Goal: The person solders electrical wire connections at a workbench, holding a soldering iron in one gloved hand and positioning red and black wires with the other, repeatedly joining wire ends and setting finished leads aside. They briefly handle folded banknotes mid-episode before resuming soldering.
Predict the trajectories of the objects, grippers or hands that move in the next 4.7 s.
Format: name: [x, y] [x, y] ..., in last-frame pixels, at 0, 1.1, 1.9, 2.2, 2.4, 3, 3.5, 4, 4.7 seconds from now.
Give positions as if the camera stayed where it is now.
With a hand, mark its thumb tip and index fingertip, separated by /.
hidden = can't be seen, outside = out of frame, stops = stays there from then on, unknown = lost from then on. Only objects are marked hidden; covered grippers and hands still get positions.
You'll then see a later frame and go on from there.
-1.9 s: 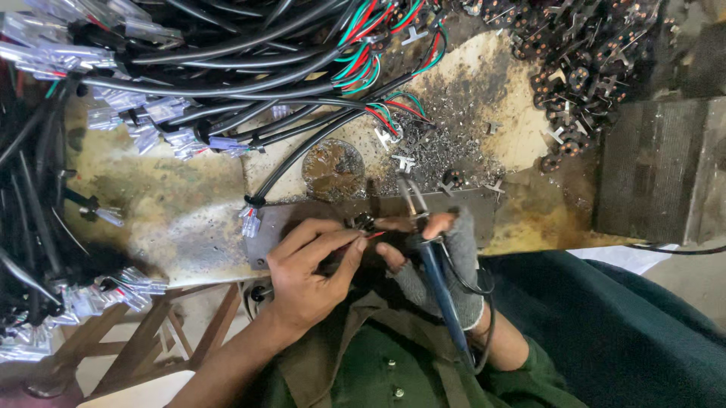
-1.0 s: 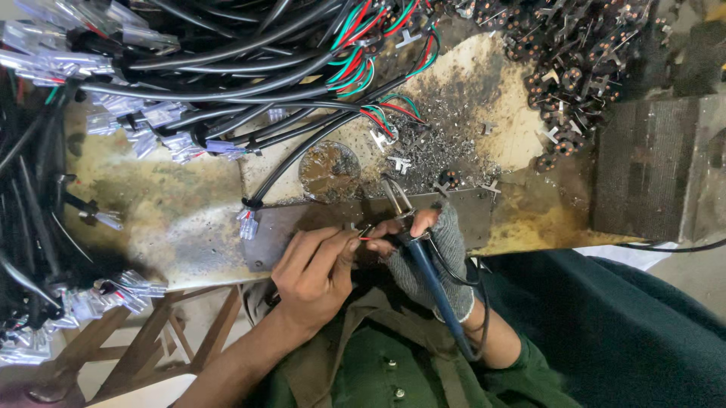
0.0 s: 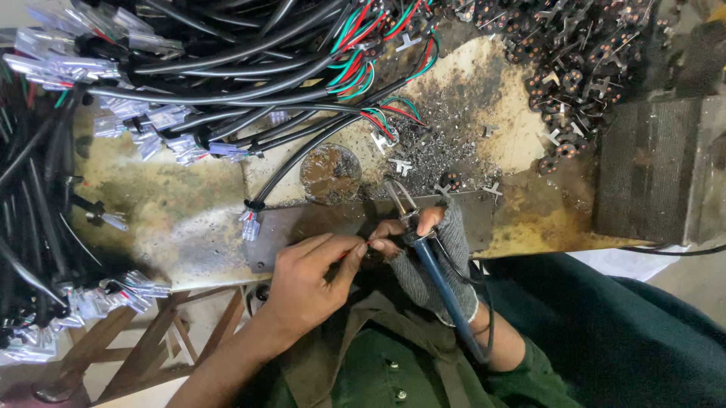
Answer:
blue-handled soldering iron: [431, 267] [409, 275] [406, 273] [411, 276] [408, 279] [425, 312] [415, 306] [427, 301] [423, 309]
black cable with red and green wires: [349, 254] [337, 246] [327, 262] [329, 258] [331, 256] stops
left hand: [362, 249]/[358, 245] [348, 238]/[344, 247] [348, 263]/[344, 261] [343, 251]/[341, 240] [346, 249]/[340, 242] [346, 245]/[333, 248] stops
right hand: [376, 242]/[402, 230] [367, 257]/[401, 241] [383, 256]/[399, 248] [408, 228]/[396, 247] [403, 235]/[394, 246] [398, 276]/[408, 278] [391, 270]/[402, 271] [393, 275]/[397, 282] [398, 279]/[401, 280]

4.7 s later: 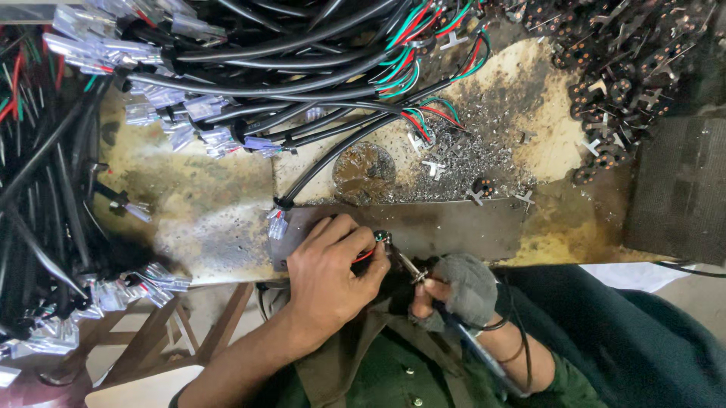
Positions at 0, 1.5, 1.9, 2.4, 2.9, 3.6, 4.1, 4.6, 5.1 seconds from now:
blue-handled soldering iron: [449, 317] [523, 230] [518, 253] [458, 242] [457, 305] [474, 266] [462, 265] [461, 266] [475, 265]
black cable with red and green wires: [364, 255] [369, 256] [379, 254] [346, 265] [346, 264] [394, 247] [397, 236] [382, 237] [360, 237]
small round black switch contact: [382, 237] [385, 239] [393, 238] [360, 247] [359, 246] [405, 236] [406, 234] hidden hidden
left hand: [382, 246]/[367, 250] [382, 247]/[372, 250] [391, 249]/[380, 252] [360, 260]/[347, 266] [355, 258]/[345, 264] [402, 248]/[391, 250] [403, 248]/[391, 243] [400, 251]/[401, 238] [297, 264]/[293, 239]
right hand: [423, 285]/[428, 287] [482, 204]/[530, 194] [448, 239]/[492, 237] [468, 232]/[449, 230] [414, 278]/[443, 261] [422, 245]/[464, 231] [416, 246]/[446, 233] [418, 243]/[456, 226] [423, 243]/[462, 226]

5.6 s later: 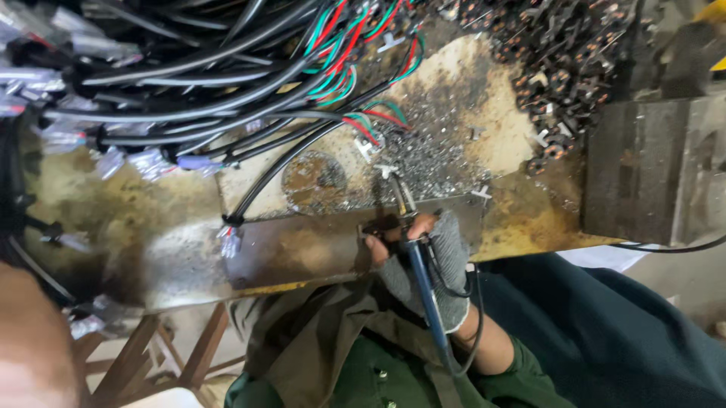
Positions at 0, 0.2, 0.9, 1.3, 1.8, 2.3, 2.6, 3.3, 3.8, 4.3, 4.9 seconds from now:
blue-handled soldering iron: [420, 267] [420, 267] [425, 266] [443, 269] [446, 265] [438, 272] [442, 265] [442, 266] [442, 267] [428, 275] [404, 277]
black cable with red and green wires: hidden hidden hidden [351, 277] [364, 259] [367, 261] [368, 268] [364, 266] [342, 272] [337, 270] [290, 233]
small round black switch contact: [369, 229] [367, 231] [367, 228] [359, 228] [359, 228] [359, 228] [359, 228] [359, 228] [359, 228] [359, 228] [351, 235]
left hand: [60, 241]/[15, 253] [52, 244]/[13, 250] [45, 270]/[23, 263] [332, 305]/[329, 291] [361, 268]/[362, 255] [365, 269]/[363, 282] [369, 278]/[360, 258] [363, 275]/[363, 268] [362, 269]/[353, 259] [352, 262]/[344, 256] [309, 219]/[301, 226]
right hand: [371, 242]/[408, 228] [370, 243]/[412, 229] [372, 235]/[414, 224] [386, 248]/[427, 234] [386, 252]/[434, 233] [388, 262]/[423, 237] [385, 264]/[423, 232] [387, 257]/[428, 235] [384, 260]/[428, 235] [376, 252]/[414, 241] [364, 244]/[391, 234]

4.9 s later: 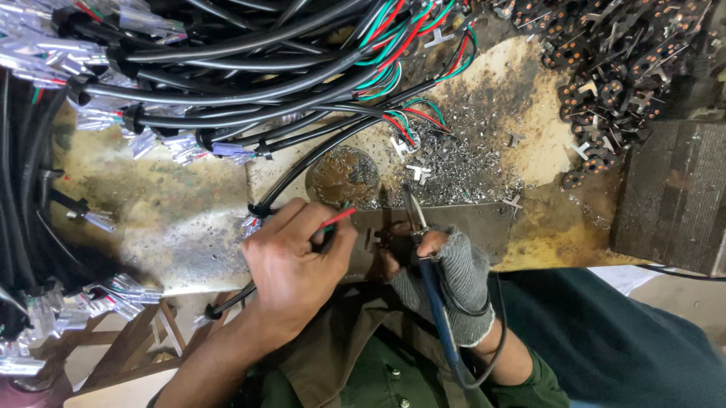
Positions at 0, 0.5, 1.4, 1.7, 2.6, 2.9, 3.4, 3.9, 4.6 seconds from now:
blue-handled soldering iron: [432, 286] [470, 309] [464, 320] [458, 323] [454, 329] [444, 316] [434, 314] [449, 307] [450, 278]
black cable with red and green wires: [320, 231] [354, 264] [359, 256] [359, 254] [358, 255] [357, 255] [358, 256] [368, 254] [376, 251]
left hand: [339, 218]/[331, 225] [375, 259]/[372, 253] [380, 254]/[367, 252] [380, 253]/[367, 251] [381, 253]/[366, 252] [380, 252]/[365, 251] [382, 253]/[367, 252] [384, 255]/[367, 251] [375, 256]/[375, 242]
right hand: [391, 248]/[423, 241] [435, 282]/[451, 276] [433, 282]/[443, 285] [435, 289]/[443, 309] [435, 293]/[436, 308] [436, 271]/[433, 269] [403, 292]/[406, 282] [402, 280]/[414, 271] [387, 256]/[426, 237]

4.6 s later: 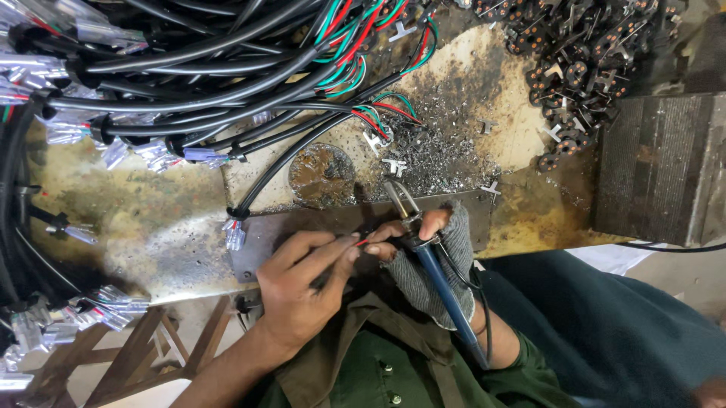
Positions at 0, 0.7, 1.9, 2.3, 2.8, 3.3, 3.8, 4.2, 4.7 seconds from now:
blue-handled soldering iron: [432, 266] [433, 254] [445, 251] [450, 255] [439, 271] [432, 268] [435, 273] [407, 285] [412, 281]
black cable with red and green wires: [356, 245] [361, 246] [348, 273] [375, 257] [367, 254] [301, 245] [316, 256] [346, 253] [347, 246]
small round black switch contact: hidden hidden hidden hidden hidden [338, 230] [355, 256] [359, 236] [358, 238]
left hand: [354, 249]/[351, 235] [362, 249]/[358, 237] [436, 398]/[444, 352] [383, 267]/[374, 257] [370, 261]/[367, 252] [322, 218]/[316, 232] [337, 232]/[326, 249] [358, 250]/[355, 248] [352, 257]/[344, 256]
right hand: [370, 250]/[406, 228] [376, 242]/[413, 219] [385, 249]/[421, 213] [389, 252]/[430, 219] [381, 252]/[417, 232] [377, 253]/[410, 232] [368, 270]/[408, 234] [415, 242]/[399, 250] [403, 231]/[394, 248]

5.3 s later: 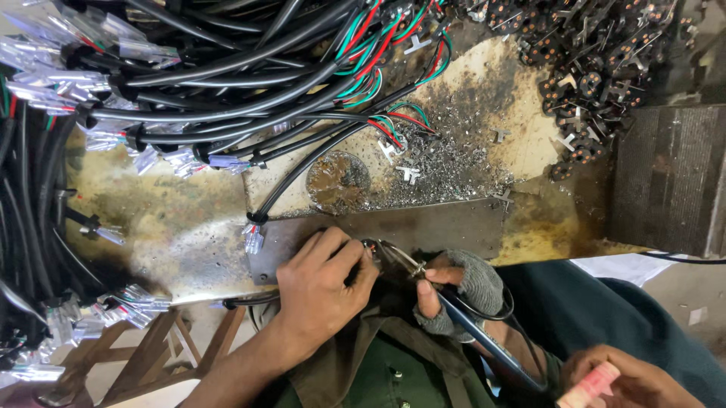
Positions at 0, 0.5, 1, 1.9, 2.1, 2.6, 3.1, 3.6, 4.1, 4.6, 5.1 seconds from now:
blue-handled soldering iron: [456, 314] [453, 316] [455, 317] [450, 324] [450, 326] [459, 312] [567, 152] [486, 260] [469, 285] [507, 235] [427, 278]
black cable with red and green wires: [355, 269] [353, 266] [356, 261] [353, 259] [357, 258] [356, 257] [253, 302] [245, 301] [248, 308] [252, 305] [255, 302]
right hand: [417, 282]/[430, 271] [433, 286]/[437, 282] [579, 381]/[574, 370] [586, 407]/[564, 401] [577, 407]/[564, 399] [414, 286]/[428, 276] [564, 106]/[579, 117] [503, 220]/[491, 226] outside/[690, 397] [473, 239]/[524, 213] [472, 350]/[535, 317]

